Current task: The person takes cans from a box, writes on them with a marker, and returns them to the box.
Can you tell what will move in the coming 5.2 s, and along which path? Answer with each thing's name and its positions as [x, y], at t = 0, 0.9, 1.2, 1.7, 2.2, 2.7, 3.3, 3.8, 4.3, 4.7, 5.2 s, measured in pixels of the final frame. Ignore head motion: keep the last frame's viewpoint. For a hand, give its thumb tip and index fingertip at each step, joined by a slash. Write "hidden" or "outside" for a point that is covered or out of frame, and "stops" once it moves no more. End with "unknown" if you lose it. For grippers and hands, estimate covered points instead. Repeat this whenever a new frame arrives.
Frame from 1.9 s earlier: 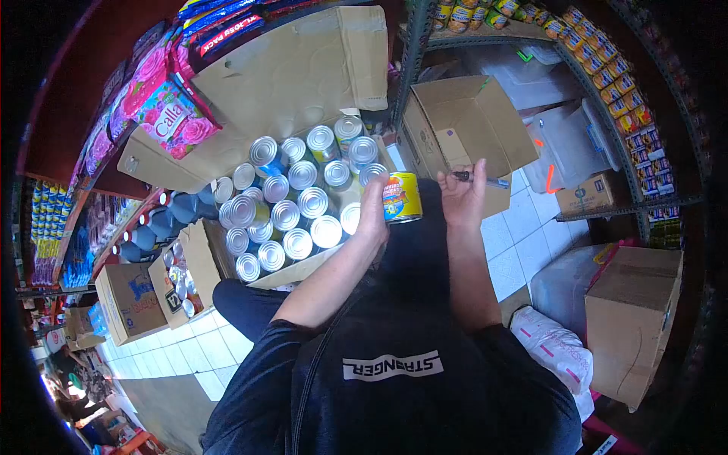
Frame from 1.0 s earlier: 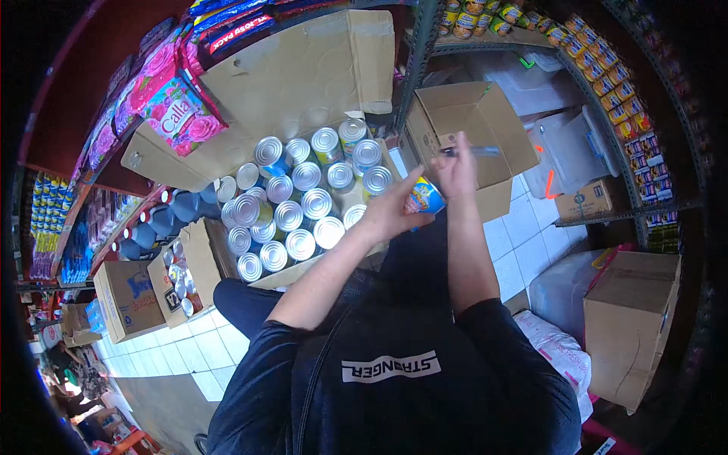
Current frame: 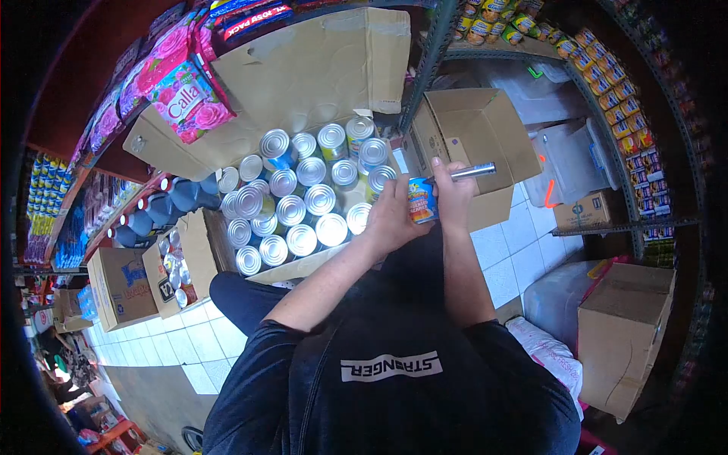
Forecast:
marker pen: [469, 172] [467, 172] [463, 170] [464, 170] [467, 170] [470, 177] [465, 176] [459, 172] [454, 172] [447, 172] [457, 174]
blue and yellow can: [421, 200] [421, 200] [420, 200] [419, 200] [420, 201] [417, 201] [352, 158] [347, 163] [342, 167] stops
blue and yellow can: [278, 149] [278, 149] [278, 149] [278, 149] [278, 149] [278, 149] [278, 149] [278, 149] [278, 149] [278, 149] [324, 163]
left hand: [427, 226]/[404, 176] [426, 226]/[405, 176] [426, 227]/[403, 177] [424, 227]/[401, 177] [425, 227]/[401, 176] [428, 216]/[406, 180] [362, 158]/[341, 130] [351, 177]/[349, 148] [337, 174]/[327, 145] [274, 157]/[247, 131] [298, 166]/[304, 155]
right hand: [437, 161]/[442, 179] [433, 165]/[439, 181] [431, 165]/[438, 183] [434, 163]/[440, 180] [437, 163]/[443, 181] [452, 161]/[454, 174] [460, 161]/[454, 169] [446, 158]/[441, 167] [440, 157]/[439, 170] [431, 159]/[432, 170] [451, 157]/[444, 167]

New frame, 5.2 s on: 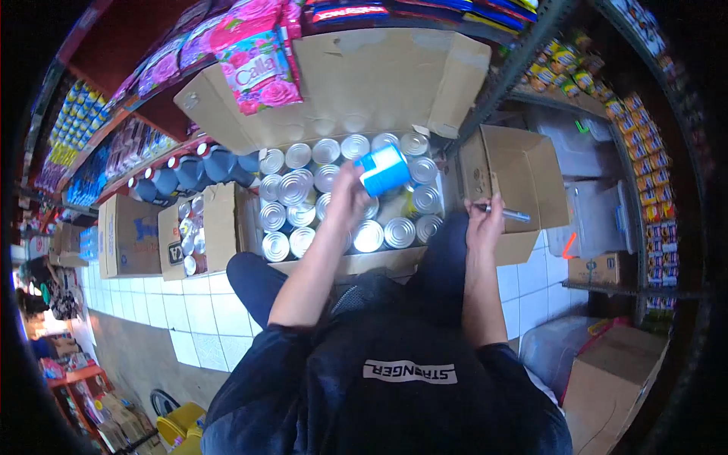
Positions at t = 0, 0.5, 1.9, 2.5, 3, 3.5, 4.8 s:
marker pen: [503, 212] [527, 244] [517, 226] [515, 220] [515, 220] [515, 220] [507, 217]
blue and yellow can: [382, 171] [487, 240] [465, 235] [465, 234] [464, 233] [464, 234] [451, 237]
left hand: [359, 168]/[364, 158] [474, 268]/[490, 231] [464, 256]/[467, 210] [465, 255]/[466, 208] [465, 254]/[464, 206] [465, 254]/[463, 206] [460, 221]/[454, 219]
right hand: [501, 194]/[493, 202] [533, 228]/[517, 229] [498, 207]/[496, 223] [489, 203]/[489, 217] [489, 202]/[489, 217] [494, 202]/[493, 217] [503, 200]/[495, 209]

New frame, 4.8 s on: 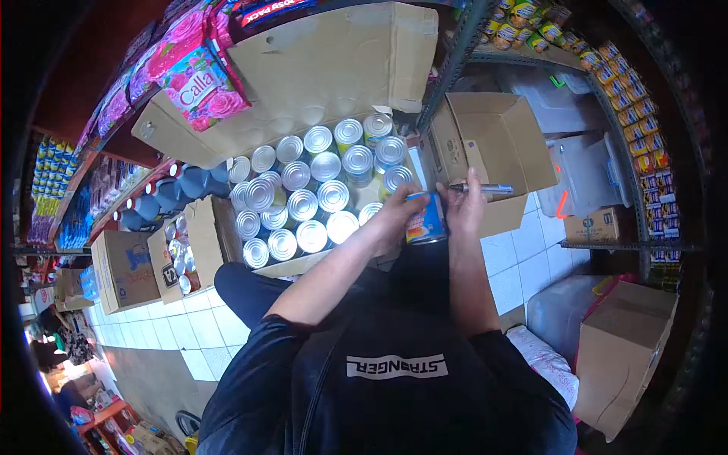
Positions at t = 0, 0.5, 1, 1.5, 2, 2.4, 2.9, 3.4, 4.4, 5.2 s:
marker pen: [482, 188] [487, 190] [483, 188] [480, 185] [478, 185] [474, 184] [472, 183] [469, 183] [464, 183] [473, 191]
blue and yellow can: [424, 217] [370, 168] [371, 183] [368, 187] [371, 188] [372, 186] [369, 189] stops
left hand: [429, 199]/[425, 198] [376, 180]/[355, 145] [369, 202]/[370, 162] [355, 202]/[378, 167] [361, 201]/[382, 170] [359, 200]/[384, 172] [359, 203]/[377, 175] [359, 205]/[382, 174] [357, 206]/[378, 178] [356, 206]/[373, 177]
right hand: [475, 170]/[468, 180] [487, 173]/[477, 181] [476, 171]/[469, 178] [471, 169]/[466, 178] [462, 170]/[460, 180] [457, 169]/[456, 178] [450, 170]/[451, 180] [445, 170]/[446, 180] [438, 173]/[442, 182] [447, 177]/[450, 186]

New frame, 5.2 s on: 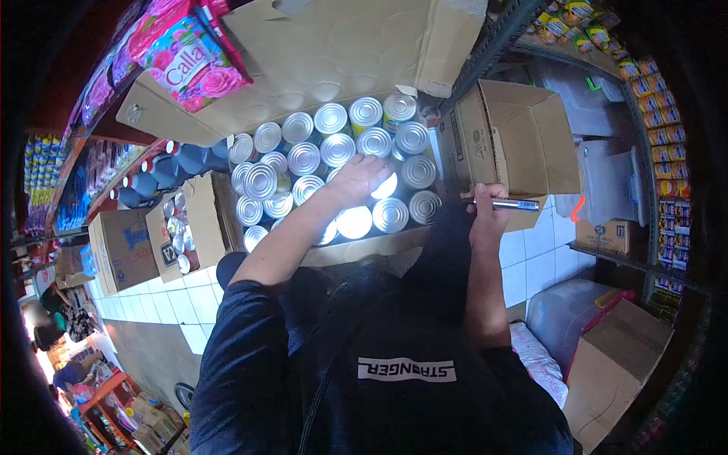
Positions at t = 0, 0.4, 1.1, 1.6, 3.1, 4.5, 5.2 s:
marker pen: [504, 204] [502, 196] [500, 195] [495, 191] [532, 219] [529, 207] [526, 201]
blue and yellow can: [390, 215] [390, 215] [390, 215] [390, 215] [465, 227] stops
left hand: [370, 199]/[392, 168] [370, 195]/[400, 163] [376, 180]/[389, 169] [276, 197]/[240, 157] [443, 250]/[460, 191] [455, 252]/[459, 193] [455, 251]/[458, 194]
right hand: [478, 184]/[480, 194] [477, 178]/[477, 185] [472, 179]/[475, 187] [468, 175]/[471, 186] [537, 201]/[521, 205] [501, 186]/[503, 202] [496, 184]/[497, 204]

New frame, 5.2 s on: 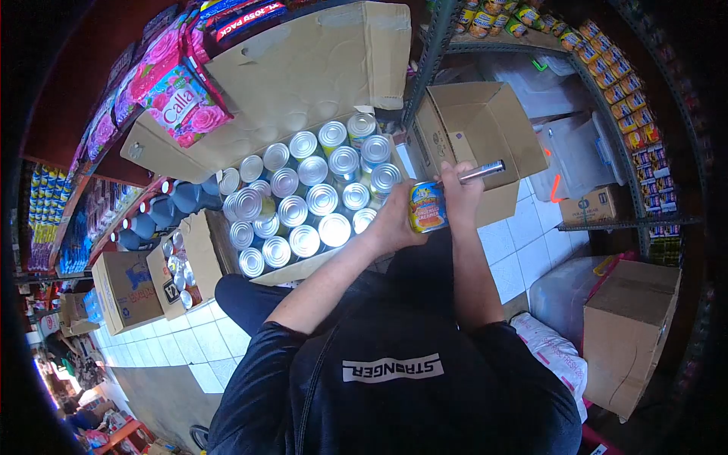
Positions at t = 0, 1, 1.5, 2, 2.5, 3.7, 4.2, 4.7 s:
blue and yellow can: [427, 207] [423, 208] [423, 208] [421, 207] [422, 207] [421, 210] [291, 176] [279, 177]
left hand: [424, 234]/[415, 182] [421, 236]/[409, 184] [418, 235]/[408, 183] [418, 234]/[406, 182] [419, 236]/[406, 184] [418, 237]/[410, 183] [294, 183]/[278, 144] [292, 188]/[282, 157]
right hand: [444, 164]/[450, 182] [448, 161]/[452, 179] [448, 160]/[452, 177] [444, 160]/[449, 179] [439, 163]/[447, 178] [470, 163]/[465, 173] [453, 160]/[451, 174] [445, 159]/[446, 174]

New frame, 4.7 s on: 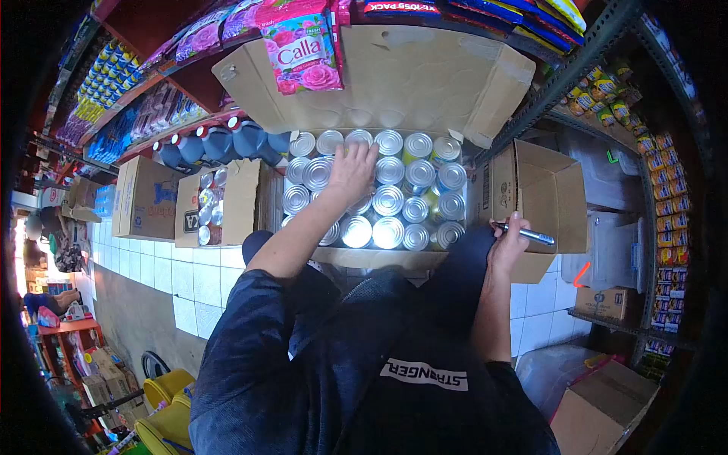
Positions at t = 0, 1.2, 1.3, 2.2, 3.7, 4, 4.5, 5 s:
marker pen: [524, 233] [522, 233] [521, 232] [522, 227] [408, 185] [400, 183] stops
blue and yellow can: [318, 175] [325, 186] [335, 194] [365, 216] [379, 218] stops
left hand: [369, 178]/[373, 146] [324, 202]/[310, 162] [331, 212]/[316, 174] [343, 212]/[360, 214] [385, 236]/[359, 199] stops
right hand: [517, 212]/[512, 225] [511, 212]/[507, 225] [510, 212]/[506, 225] [511, 210]/[508, 225] [381, 182]/[387, 191] [372, 185]/[382, 196] stops

